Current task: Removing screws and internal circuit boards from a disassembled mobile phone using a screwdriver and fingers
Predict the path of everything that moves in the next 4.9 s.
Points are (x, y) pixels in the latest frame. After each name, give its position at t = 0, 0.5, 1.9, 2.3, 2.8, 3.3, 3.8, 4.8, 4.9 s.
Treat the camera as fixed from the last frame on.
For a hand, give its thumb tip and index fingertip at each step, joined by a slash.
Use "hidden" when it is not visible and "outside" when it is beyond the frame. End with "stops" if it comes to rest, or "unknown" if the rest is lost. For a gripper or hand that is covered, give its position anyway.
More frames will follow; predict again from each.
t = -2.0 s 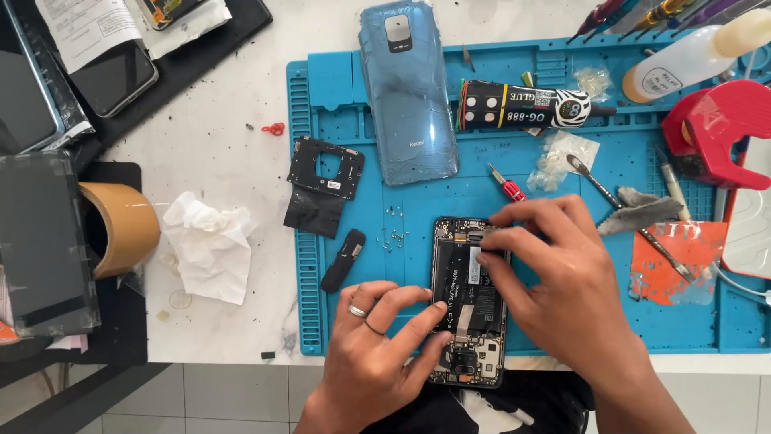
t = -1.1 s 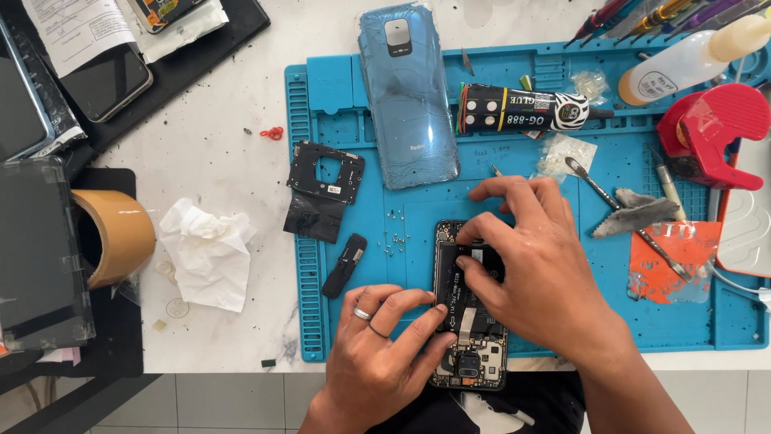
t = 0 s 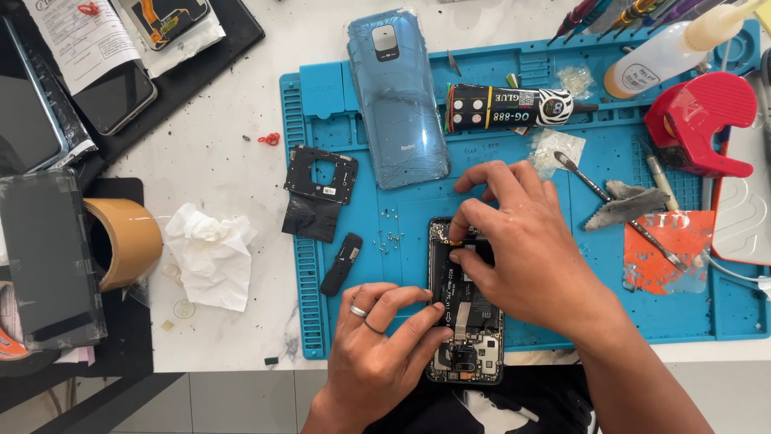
small circuit board with black flex cable: (446, 263) (447, 261) (459, 250) (461, 250) (458, 249) stops
left hand: (449, 328)/(437, 309) (450, 326)/(437, 306) (448, 230)/(445, 231) (448, 228)/(444, 234) (444, 254)/(429, 249) (451, 326)/(443, 328) (485, 346)/(461, 336) (473, 356)/(475, 333) (482, 362)/(475, 338)
right hand: (459, 256)/(466, 240) (458, 234)/(466, 247) (470, 216)/(467, 216) (469, 216)/(468, 218) (470, 215)/(469, 217) (471, 217)/(470, 219) (470, 217)/(472, 217) (477, 215)/(472, 215) (484, 215)/(472, 214)

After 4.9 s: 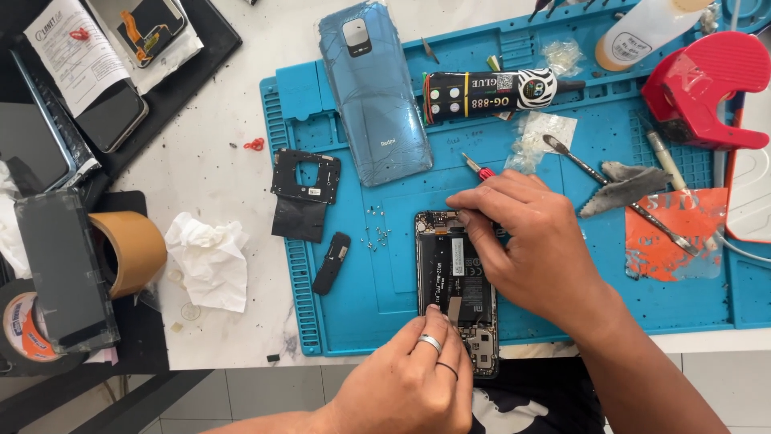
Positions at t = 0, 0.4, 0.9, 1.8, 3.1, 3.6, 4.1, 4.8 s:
small circuit board with black flex cable: (436, 251) (437, 250) (437, 253) (434, 228) (317, 259) (311, 271) (315, 271) (328, 292)
narrow black speaker module: (331, 263) (331, 263) (331, 263) (331, 263) hidden hidden (314, 310) (290, 221)
left hand: (469, 358)/(463, 335) (471, 364)/(463, 340) (468, 359)/(461, 347) (442, 320)/(426, 303) (293, 282)/(294, 271) (337, 283)/(307, 270) (330, 282)/(321, 280) (330, 210)/(259, 164)
right hand: (464, 209)/(452, 209) (463, 209)/(453, 209) (463, 212)/(453, 211) (476, 194)/(466, 199) (358, 243)/(349, 245) (350, 255)/(342, 246) (465, 213)/(459, 207) (579, 235)/(566, 221)

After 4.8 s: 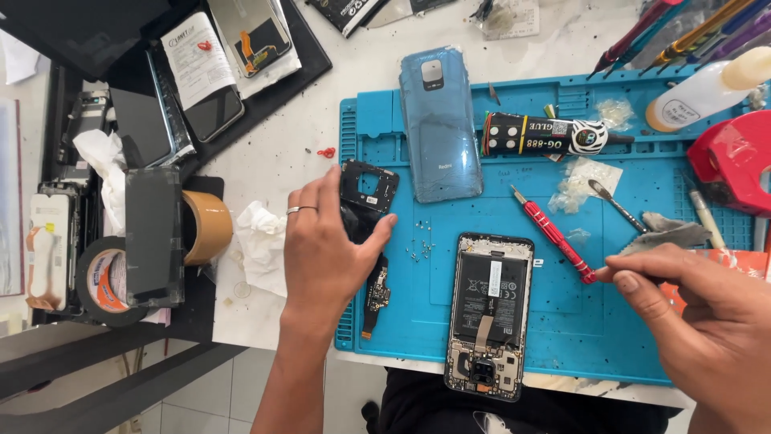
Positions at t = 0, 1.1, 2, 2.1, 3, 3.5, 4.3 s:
black motherboard cover with camera cutout: (367, 194) (371, 207) (374, 130) stops
black phone battery: (490, 300) (490, 300) (490, 300) (490, 300) (497, 302) (511, 300) (504, 293)
left hand: (388, 217)/(336, 169) (366, 193)/(357, 188) (445, 275)/(432, 231) (469, 334)/(454, 276) (494, 316)/(476, 268) (496, 316)/(481, 264) (494, 311)/(482, 261)
right hand: (621, 271)/(609, 257) (612, 295)/(605, 283) (564, 326)/(560, 297) (546, 337)/(544, 290) (540, 323)/(537, 283) (485, 274)/(481, 256) (479, 270)/(481, 241)

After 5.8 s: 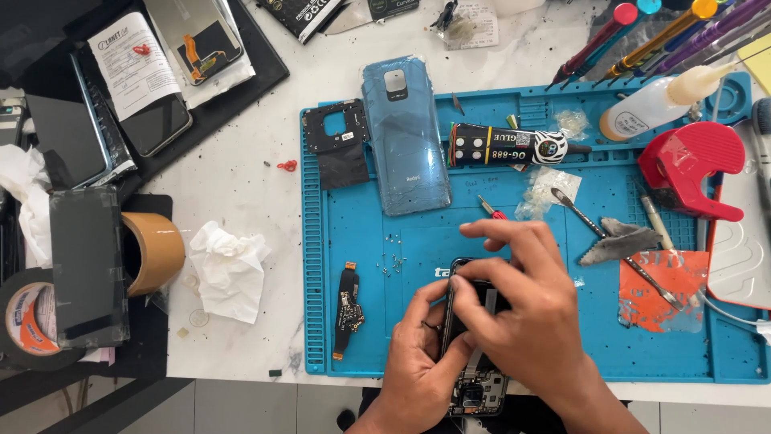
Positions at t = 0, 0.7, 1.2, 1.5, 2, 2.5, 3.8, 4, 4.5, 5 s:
opened phone chassis: (477, 339) (477, 334) (496, 313) (511, 309) (507, 312) (512, 311) (555, 375) (532, 356) (527, 345) (528, 348)
black phone battery: (481, 309) (478, 318) (493, 294) (506, 288) (503, 291) (509, 292) (552, 403) (533, 377) (525, 370) (526, 373)
left hand: (475, 329)/(467, 282) (470, 327)/(461, 278) (408, 313)/(421, 277) (255, 274)/(257, 258) (273, 271)/(270, 266) (358, 265)/(365, 247) (510, 355)/(574, 328) (540, 386)/(539, 315) (534, 365)/(535, 300) (537, 370)/(537, 300)
right hand: (459, 270)/(460, 277) (520, 263)/(513, 262) (504, 330)/(524, 256) (521, 322)/(536, 253) (520, 326)/(537, 255) (525, 325)/(541, 257) (571, 305)/(552, 265) (575, 297)/(578, 282) (538, 312)/(538, 317) (534, 314)/(546, 319)

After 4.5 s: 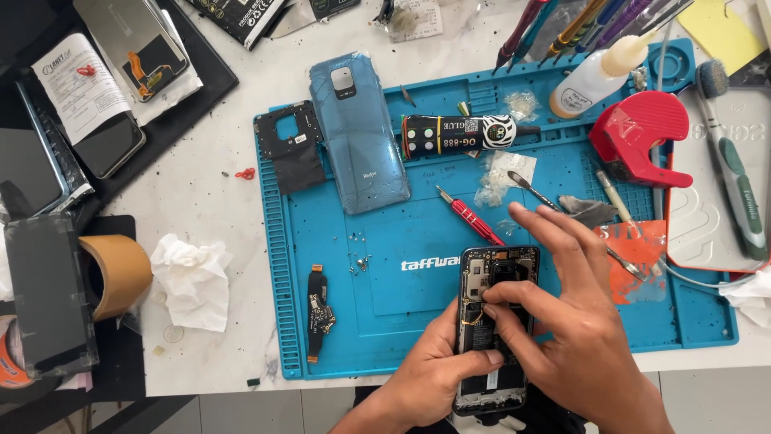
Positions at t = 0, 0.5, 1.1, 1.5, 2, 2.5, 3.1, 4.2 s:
opened phone chassis: (495, 330) (496, 333) (492, 331) (488, 327) (472, 289) (475, 290) stops
black phone battery: (494, 356) (495, 359) (491, 355) (487, 348) (475, 311) (477, 313) stops
left hand: (501, 350)/(502, 286) (504, 355)/(503, 285) (502, 352)/(502, 285) (496, 345)/(489, 276) (484, 309)/(479, 263) (485, 308)/(478, 258) (488, 311)/(484, 263) (490, 312)/(484, 252)
right hand: (492, 298)/(493, 302) (489, 300)/(501, 304) (489, 291)/(494, 304) (485, 293)/(495, 296) (479, 256)/(487, 259) (475, 258)/(485, 257) (475, 257)/(480, 268) (472, 259)/(471, 268)

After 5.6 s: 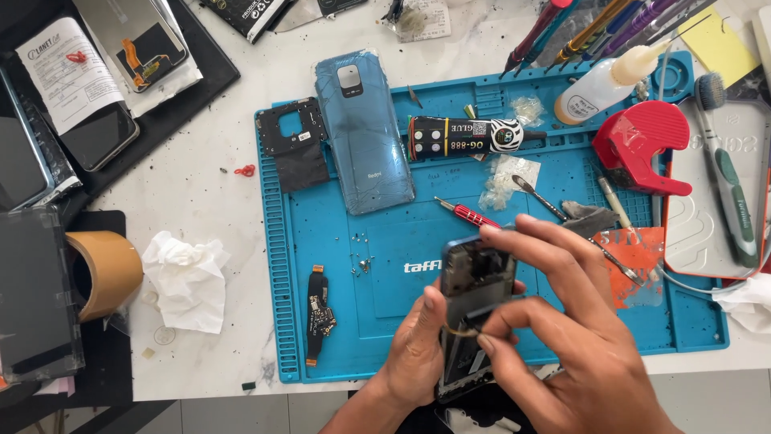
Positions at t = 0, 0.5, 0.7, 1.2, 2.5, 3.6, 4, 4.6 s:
opened phone chassis: (473, 318) (470, 311) (473, 314) (487, 327) (482, 324) (483, 322) (482, 322) (494, 323)
black phone battery: (472, 348) (484, 355) (511, 350) (393, 162) (375, 155) stops
left hand: (430, 289)/(502, 277) (421, 273)/(502, 279) (427, 274)/(511, 278) (444, 275)/(526, 284) (431, 272)/(525, 286) (431, 273)/(524, 282) (431, 274)/(525, 287) (455, 286)/(519, 277)
right hand: (490, 323)/(498, 346) (482, 356)/(485, 340) (554, 370)/(580, 332) (366, 134)/(381, 109) (555, 287)/(555, 270) (551, 267)/(557, 263) (537, 270)/(542, 268) (538, 266)/(537, 266)

